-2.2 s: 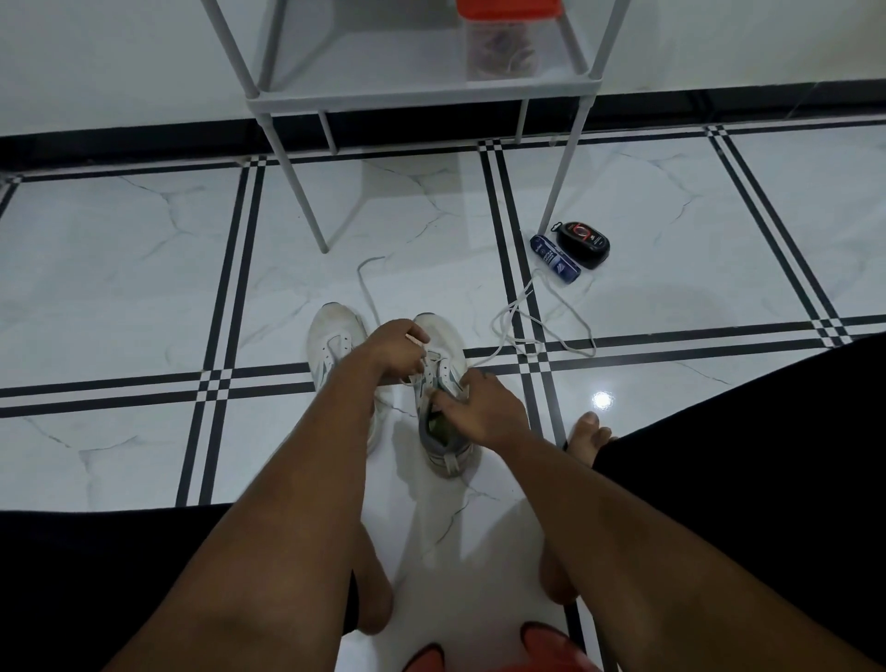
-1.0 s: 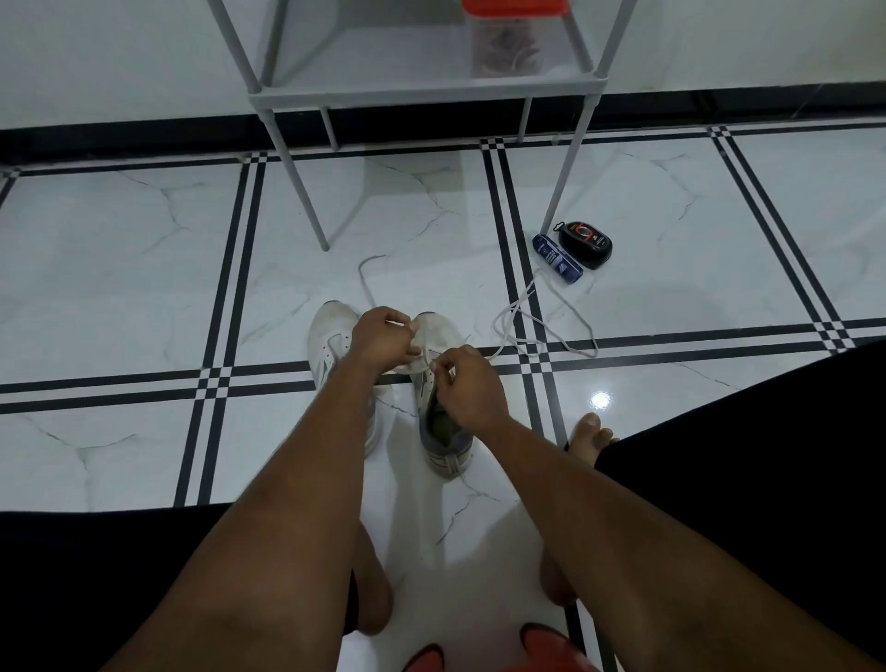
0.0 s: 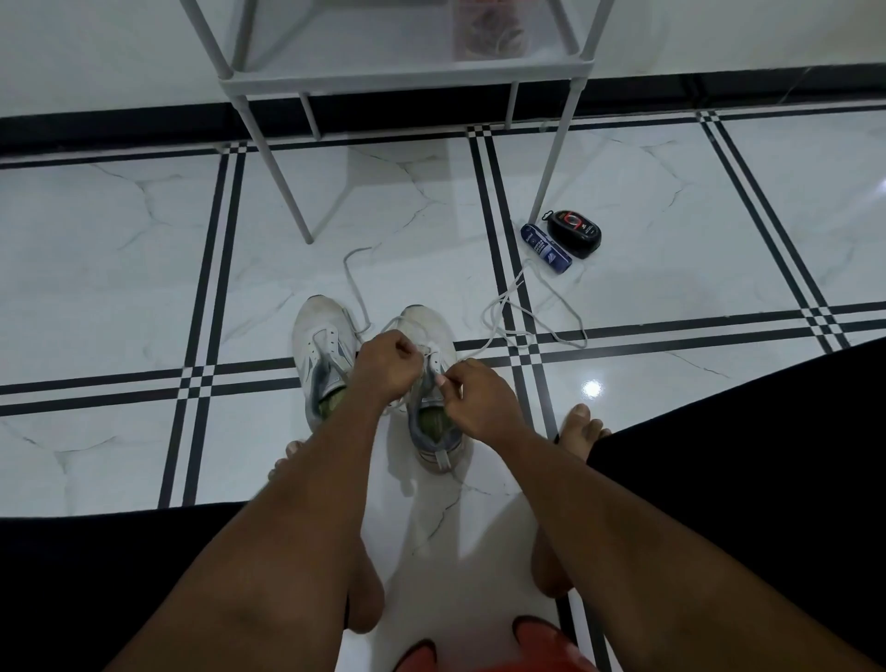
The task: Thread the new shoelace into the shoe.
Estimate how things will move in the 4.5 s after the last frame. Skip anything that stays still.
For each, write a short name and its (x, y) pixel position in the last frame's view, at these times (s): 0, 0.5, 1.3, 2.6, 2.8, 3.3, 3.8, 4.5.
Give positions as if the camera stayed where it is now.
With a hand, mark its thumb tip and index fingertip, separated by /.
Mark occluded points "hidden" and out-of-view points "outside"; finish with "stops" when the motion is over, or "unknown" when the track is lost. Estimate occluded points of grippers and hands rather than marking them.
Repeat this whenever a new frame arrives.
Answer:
white shoelace: (425, 359) (429, 359) (439, 361) (438, 363) (429, 362) (438, 348) (424, 354) (439, 330)
left hand: (415, 355)/(415, 357) (430, 363)/(428, 368) (437, 362)/(431, 372) (435, 367)/(427, 362) (426, 372)/(419, 383) (426, 381)/(413, 373) stops
right hand: (441, 377)/(449, 391) (459, 371)/(457, 370) (473, 390)/(468, 393) (459, 375)/(462, 390) (446, 355)/(455, 388) (453, 318)/(454, 324) (435, 357)/(440, 371) (449, 291)/(445, 294)

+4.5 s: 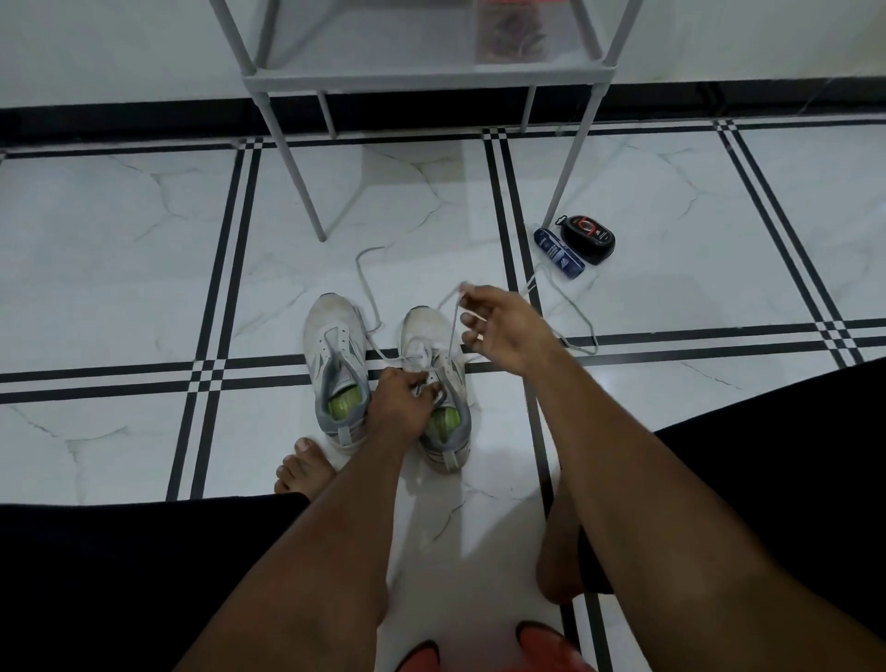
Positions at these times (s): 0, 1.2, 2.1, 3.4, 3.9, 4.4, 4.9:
white shoelace: (451, 333) (452, 300) (468, 340) (412, 366) (419, 353) (412, 344) (405, 352)
left hand: (437, 383)/(425, 376) (425, 332)/(432, 351) (430, 331)/(425, 331) (397, 391)/(420, 389) (387, 326)/(397, 329) (382, 327)/(384, 331) (380, 308)/(378, 316)
right hand: (462, 294)/(458, 296) (451, 239)/(441, 249) (491, 263)/(488, 268) (429, 374)/(426, 376) (414, 414)/(483, 366) (413, 409)/(480, 365) (414, 411)/(457, 388)

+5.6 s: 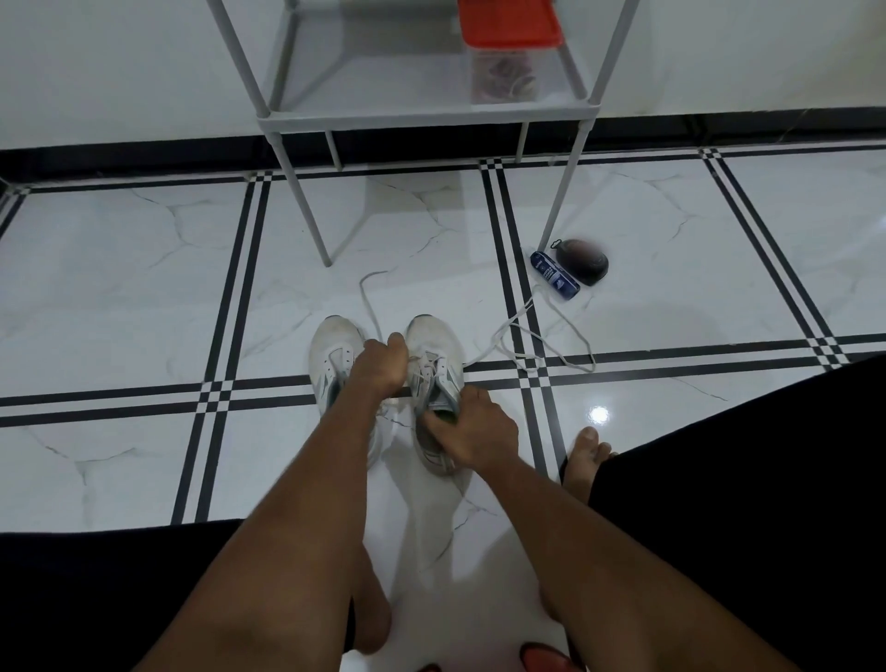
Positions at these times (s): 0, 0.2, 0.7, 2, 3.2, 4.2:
white shoelace: (419, 369) (429, 369) (454, 379) (453, 377) (460, 340) (440, 367)
left hand: (392, 341)/(385, 356) (411, 352)/(406, 364) (447, 380)/(453, 383) (438, 386)/(439, 370) (439, 391)/(428, 388) (417, 378)/(409, 353)
right hand: (426, 411)/(463, 402) (446, 397)/(458, 394) (464, 397)/(463, 402) (456, 380)/(458, 393) (483, 311)/(483, 340) (450, 374)/(463, 399)

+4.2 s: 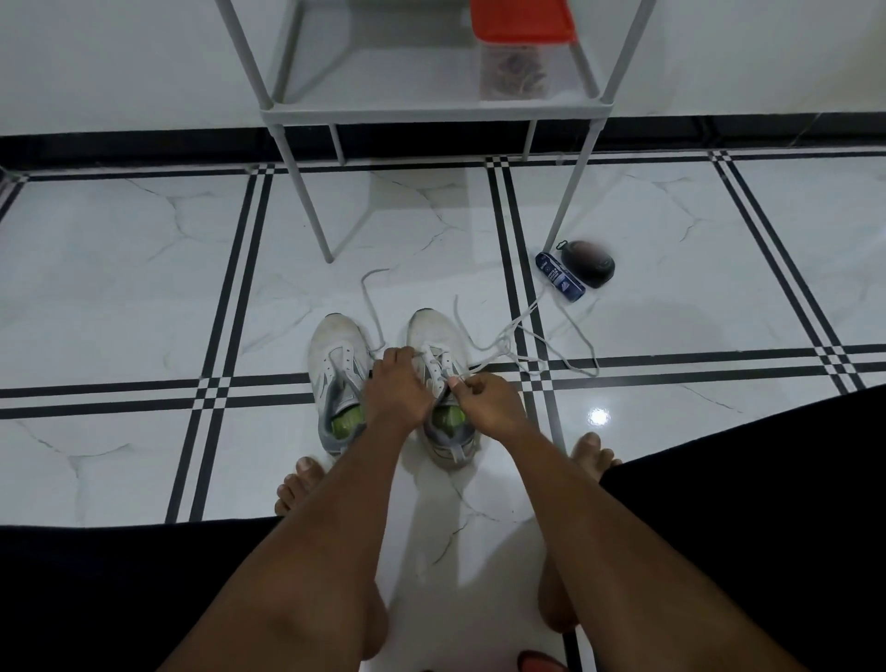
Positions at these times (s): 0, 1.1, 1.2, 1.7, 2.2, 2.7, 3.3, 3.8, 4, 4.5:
white sneaker with green insole: (443, 388) (440, 392) (438, 390) (442, 393) (439, 391) (443, 396) (442, 405) (441, 411) (443, 415) (448, 414)
white shoelace: (442, 369) (414, 341) (413, 343) (433, 358) (432, 361) (443, 357) (430, 373) (440, 383) (444, 386) (459, 384)
left hand: (418, 379)/(411, 353) (359, 306)/(367, 297) (344, 321)/(349, 315) (417, 321)/(425, 327) (402, 334)/(391, 352) (443, 346)/(446, 343) (413, 368)/(419, 371) (427, 380)/(429, 387) (429, 380)/(428, 391) (449, 391)/(439, 393)
right hand: (452, 376)/(465, 401) (433, 358)/(439, 372) (447, 356)/(456, 371) (459, 356)/(453, 350) (455, 357)/(459, 362) (449, 340)/(456, 344) (444, 390)/(463, 398) (449, 392)/(460, 401) (455, 395)/(466, 406) (473, 394)/(480, 408)

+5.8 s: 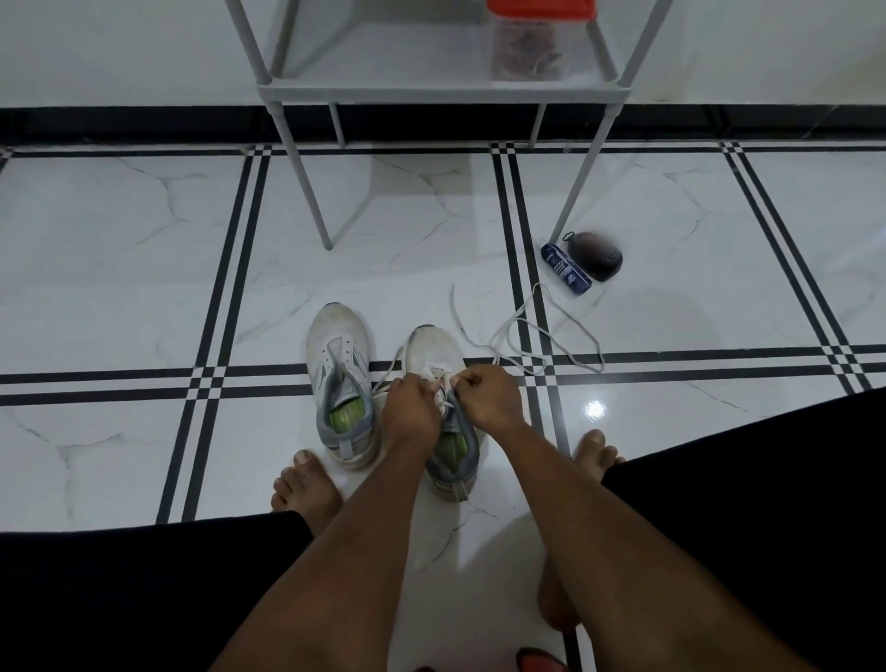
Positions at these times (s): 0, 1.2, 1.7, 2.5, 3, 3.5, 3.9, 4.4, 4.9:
white shoelace: (440, 382) (458, 368) (446, 385) (448, 366) (452, 352) (465, 349) (471, 349) (471, 353) (470, 362)
left hand: (426, 390)/(424, 391) (426, 403)/(414, 402) (427, 403)/(404, 398) (425, 404)/(403, 404) (420, 360)/(409, 381) (446, 295)/(429, 283) (463, 329)/(443, 308) (451, 318)/(456, 318) (460, 349)/(463, 352)
right hand: (458, 381)/(454, 395) (467, 345)/(463, 348) (451, 383)/(466, 405) (441, 349)/(447, 356) (441, 285)/(435, 301) (479, 336)/(479, 351) (468, 287)/(455, 322) (468, 324)/(471, 346) (477, 293)/(465, 308)

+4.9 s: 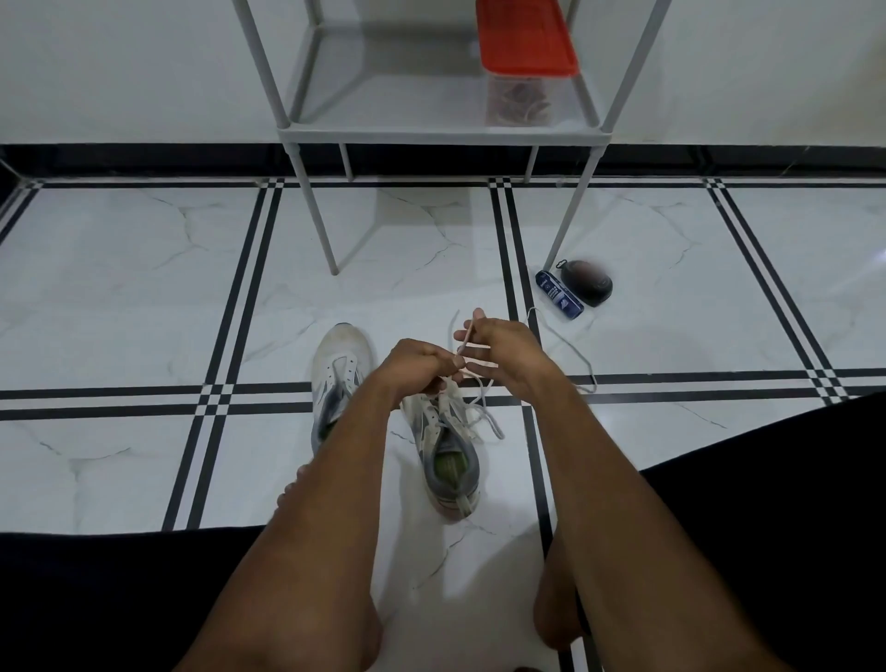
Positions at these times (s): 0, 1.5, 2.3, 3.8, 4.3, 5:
white sneaker with green insole: (444, 438) (444, 433) (445, 427) (452, 427) (443, 412) (447, 403)
white shoelace: (467, 380) (440, 403) (433, 412) (444, 404) (438, 395) (441, 385)
left hand: (458, 367)/(460, 370) (440, 429)/(429, 420) (422, 422)/(420, 424) (429, 415)/(436, 415) (399, 365)/(414, 375) (392, 331)/(401, 348)
right hand: (474, 314)/(462, 329) (449, 408)/(448, 412) (444, 409)/(440, 416) (450, 413)/(440, 419) (428, 442)/(482, 405) (429, 435)/(479, 404)

